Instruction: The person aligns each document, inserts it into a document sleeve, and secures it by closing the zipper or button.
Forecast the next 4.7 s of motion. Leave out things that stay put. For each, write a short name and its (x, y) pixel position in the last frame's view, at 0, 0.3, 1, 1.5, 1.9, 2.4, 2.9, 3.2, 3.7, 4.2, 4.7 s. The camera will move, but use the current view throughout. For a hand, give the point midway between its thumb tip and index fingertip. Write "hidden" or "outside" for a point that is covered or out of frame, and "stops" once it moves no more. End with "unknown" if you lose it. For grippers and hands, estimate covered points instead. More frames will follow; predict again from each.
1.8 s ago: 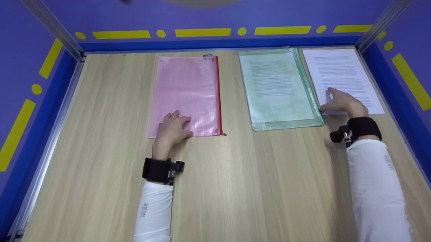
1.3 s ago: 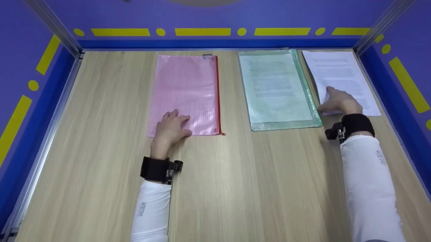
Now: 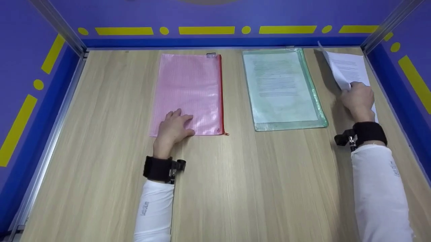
white printed paper document: (350, 79) (344, 74) (310, 73) (271, 81) (259, 89) (241, 96) (236, 97) (227, 99) (224, 96) (223, 82) (229, 86)
left hand: (196, 126) (197, 121) (211, 110) (221, 108) (232, 107) (229, 105) (222, 107) (209, 108) (199, 106) (198, 99) (204, 98)
right hand: (350, 93) (350, 87) (319, 86) (278, 96) (256, 102) (239, 111) (230, 118) (238, 113) (252, 106) (261, 95) (256, 99)

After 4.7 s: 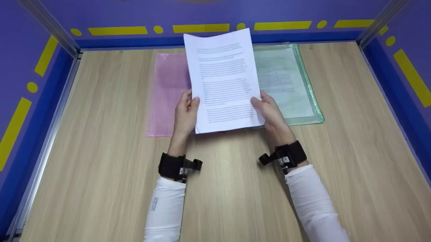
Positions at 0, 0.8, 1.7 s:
white printed paper document: (224, 84) (233, 83) (248, 77)
left hand: (199, 97) (209, 99) (212, 102)
right hand: (252, 97) (255, 93) (271, 92)

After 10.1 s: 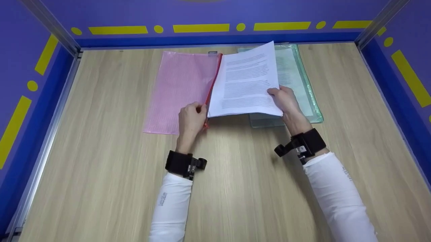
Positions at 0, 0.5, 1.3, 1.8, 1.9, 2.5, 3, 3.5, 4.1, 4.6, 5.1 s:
white printed paper document: (244, 84) (244, 84) (236, 87) (231, 89) (230, 90) (230, 92) (224, 91) (212, 92) (206, 92) (201, 91) (197, 91)
left hand: (208, 109) (209, 109) (213, 110) (212, 110) (212, 110) (213, 110) (213, 109) (213, 109) (214, 108) stops
right hand: (269, 90) (269, 90) (259, 90) (251, 94) (251, 94) (261, 100) (255, 102) (244, 104) (237, 103) (232, 102) (227, 102)

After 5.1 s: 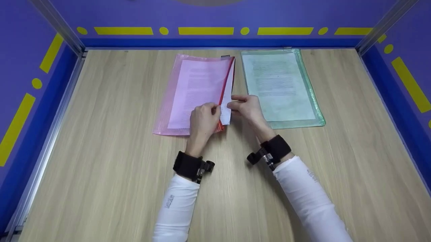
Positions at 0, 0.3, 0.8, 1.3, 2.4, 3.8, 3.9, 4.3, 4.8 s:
white printed paper document: (203, 92) (200, 92) (196, 91) (194, 91) (195, 92) (195, 92) (194, 89) (193, 87) (195, 85)
left hand: (222, 110) (224, 110) (224, 111) (223, 110) (226, 116) (224, 135) (223, 134) (219, 124) (215, 108)
right hand: (231, 104) (230, 104) (226, 104) (223, 106) (258, 100) (258, 101) (257, 101) (257, 101) (252, 103)

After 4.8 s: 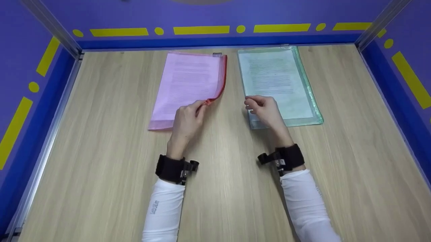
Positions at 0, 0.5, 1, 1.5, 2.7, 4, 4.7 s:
white printed paper document: (189, 85) (190, 87) (191, 88) (191, 88) (192, 89) (195, 87) (181, 87)
pink document sleeve with red zipper: (190, 88) (192, 89) (193, 91) (192, 91) (192, 92) (195, 89) (181, 88)
left hand: (210, 108) (213, 110) (217, 112) (219, 114) (216, 114) (187, 106) (166, 103)
right hand: (248, 102) (230, 108) (220, 115) (221, 115) (225, 113) (221, 105) (234, 101)

